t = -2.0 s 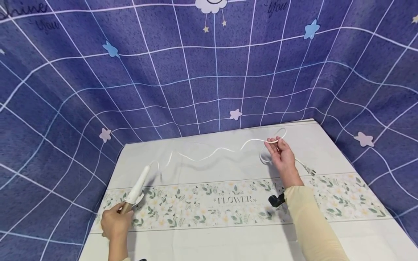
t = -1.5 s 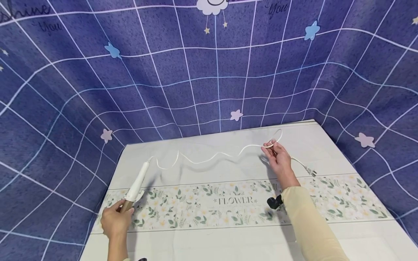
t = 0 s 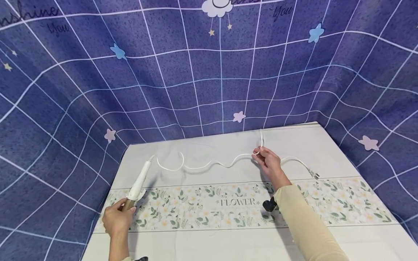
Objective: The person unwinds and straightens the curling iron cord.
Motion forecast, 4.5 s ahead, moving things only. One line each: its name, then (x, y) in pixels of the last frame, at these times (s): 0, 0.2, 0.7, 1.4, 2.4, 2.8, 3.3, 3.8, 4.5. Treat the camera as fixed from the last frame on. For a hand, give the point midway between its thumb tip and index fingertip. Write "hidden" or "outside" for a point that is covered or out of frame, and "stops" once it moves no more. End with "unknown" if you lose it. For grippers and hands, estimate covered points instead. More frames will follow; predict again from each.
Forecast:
white curling iron with cord: (137, 186) (137, 186) (137, 186) (139, 184) (140, 183) (141, 182) (143, 183) (146, 185) (142, 191)
left hand: (123, 204) (124, 204) (124, 204) (125, 202) (128, 200) (129, 198) (131, 199) (132, 201) (126, 208)
right hand: (255, 148) (254, 148) (262, 143) (247, 142) (216, 167) (209, 171) (205, 173) (208, 169) (230, 147)

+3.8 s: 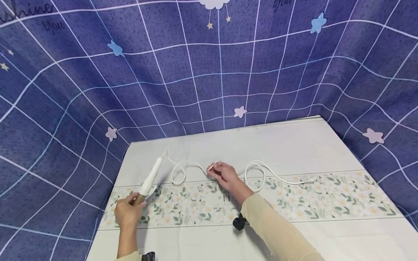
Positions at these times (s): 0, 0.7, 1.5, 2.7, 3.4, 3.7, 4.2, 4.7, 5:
white curling iron with cord: (148, 183) (144, 189) (141, 192) (125, 195) (122, 194) stops
left hand: (135, 198) (129, 205) (126, 207) unknown
right hand: (209, 165) (231, 143) (241, 139) (253, 136) (245, 143) (242, 145) (240, 146) (245, 143) (255, 143)

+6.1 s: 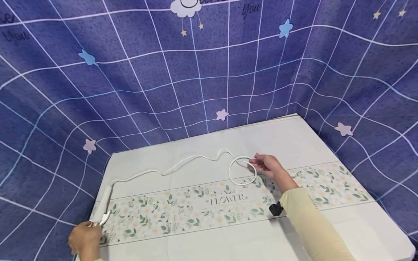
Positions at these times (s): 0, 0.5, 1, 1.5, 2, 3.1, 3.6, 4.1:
right hand: (251, 156) (247, 154) (255, 151) (266, 144) (269, 143) unknown

